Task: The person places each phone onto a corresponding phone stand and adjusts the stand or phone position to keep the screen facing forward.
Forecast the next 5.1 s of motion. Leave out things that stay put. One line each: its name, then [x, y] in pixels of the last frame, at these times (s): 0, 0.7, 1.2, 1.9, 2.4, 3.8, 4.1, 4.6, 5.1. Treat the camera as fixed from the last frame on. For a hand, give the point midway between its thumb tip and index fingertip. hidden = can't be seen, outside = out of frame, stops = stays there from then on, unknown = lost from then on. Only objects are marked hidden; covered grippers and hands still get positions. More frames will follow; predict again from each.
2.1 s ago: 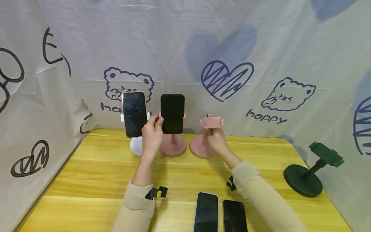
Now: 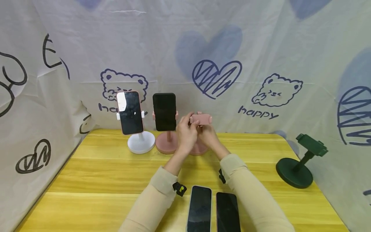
pink phone stand: [199, 132] [199, 131] [200, 131] [199, 135] [195, 134] [196, 124] stops
white-edged phone: [199, 209] [199, 209] [199, 209] [200, 210] [199, 212] [208, 176] [208, 164] [206, 146] [205, 142]
left hand: [194, 116] [194, 117] [195, 117] [194, 117] [194, 117] [192, 118] [189, 123] [190, 132] [193, 136]
right hand: [194, 123] [195, 124] [199, 137] [195, 190] [195, 196] [212, 161] [213, 151] [212, 136] [214, 134]

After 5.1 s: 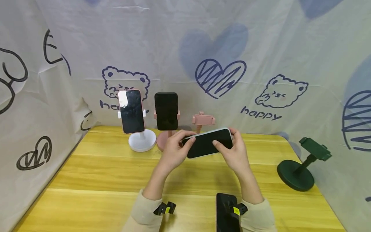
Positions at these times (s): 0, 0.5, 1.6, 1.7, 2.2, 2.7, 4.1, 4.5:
pink phone stand: [199, 130] [199, 130] [199, 130] [199, 130] [199, 130] [199, 130] [197, 137] [196, 136]
white-edged phone: [207, 143] [208, 138] [211, 140] [210, 143] [209, 137] [211, 136] [219, 120] [218, 104]
left hand: [194, 136] [194, 133] [197, 141] [198, 142] [199, 139] [197, 132] [193, 118] [193, 117]
right hand: [216, 135] [218, 131] [213, 137] [212, 138] [210, 138] [211, 138] [217, 124] [215, 108]

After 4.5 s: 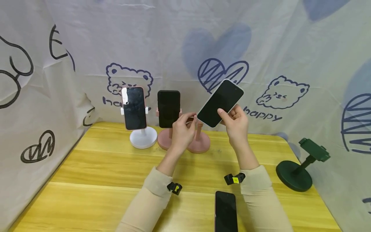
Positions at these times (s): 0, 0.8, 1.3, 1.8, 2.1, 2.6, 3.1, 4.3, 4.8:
white-edged phone: [220, 104] [215, 97] [214, 100] [214, 101] [213, 100] [213, 101] [212, 102] [207, 103] [207, 102]
right hand: [217, 108] [212, 100] [211, 104] [211, 105] [211, 105] [212, 105] [211, 107] [215, 90] [215, 87]

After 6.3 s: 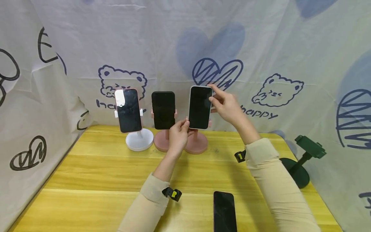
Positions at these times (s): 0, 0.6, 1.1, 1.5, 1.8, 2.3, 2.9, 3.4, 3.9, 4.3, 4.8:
pink phone stand: [196, 135] [197, 137] [197, 138] [196, 140] [194, 141] [192, 143] stops
white-edged phone: [200, 108] [200, 112] [199, 116] stops
right hand: [206, 93] [207, 97] [206, 101] [205, 101] [206, 100] [218, 100] [283, 124] [311, 141] [307, 149] [304, 148] [299, 149]

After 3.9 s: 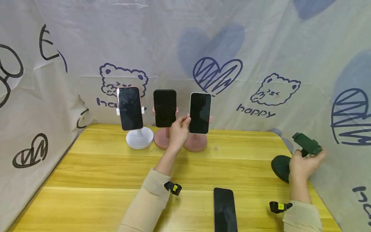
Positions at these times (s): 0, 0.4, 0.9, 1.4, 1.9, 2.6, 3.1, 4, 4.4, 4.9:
dark green phone stand: [294, 159] [295, 159] [293, 158] [277, 152] [257, 145] [233, 143] [225, 142] stops
left hand: [189, 117] [188, 117] [188, 117] [188, 117] [188, 117] [188, 117] [188, 117] [197, 120] [218, 123] [221, 125]
right hand: [304, 146] [300, 146] [296, 146] [279, 139] [257, 133] [232, 129] [224, 130] stops

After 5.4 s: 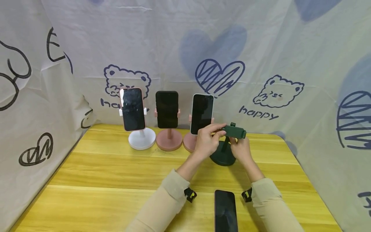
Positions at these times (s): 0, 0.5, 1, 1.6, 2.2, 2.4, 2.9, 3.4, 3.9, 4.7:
dark green phone stand: [226, 144] [226, 144] [225, 144] [225, 144] [226, 144] [225, 145] [226, 145] [226, 145] [228, 137] [228, 137]
black phone with magenta edge: [225, 213] [225, 213] [225, 213] [225, 212] [226, 212] [226, 211] [224, 195] [223, 177] [221, 160] [209, 144]
left hand: [222, 127] [222, 127] [222, 127] [222, 127] [222, 127] [222, 127] [222, 127] [222, 127] [214, 126] [199, 137]
right hand: [226, 131] [235, 131] [229, 153] [216, 195] [217, 199] [217, 196] [221, 176] [226, 160] [227, 148] [220, 134]

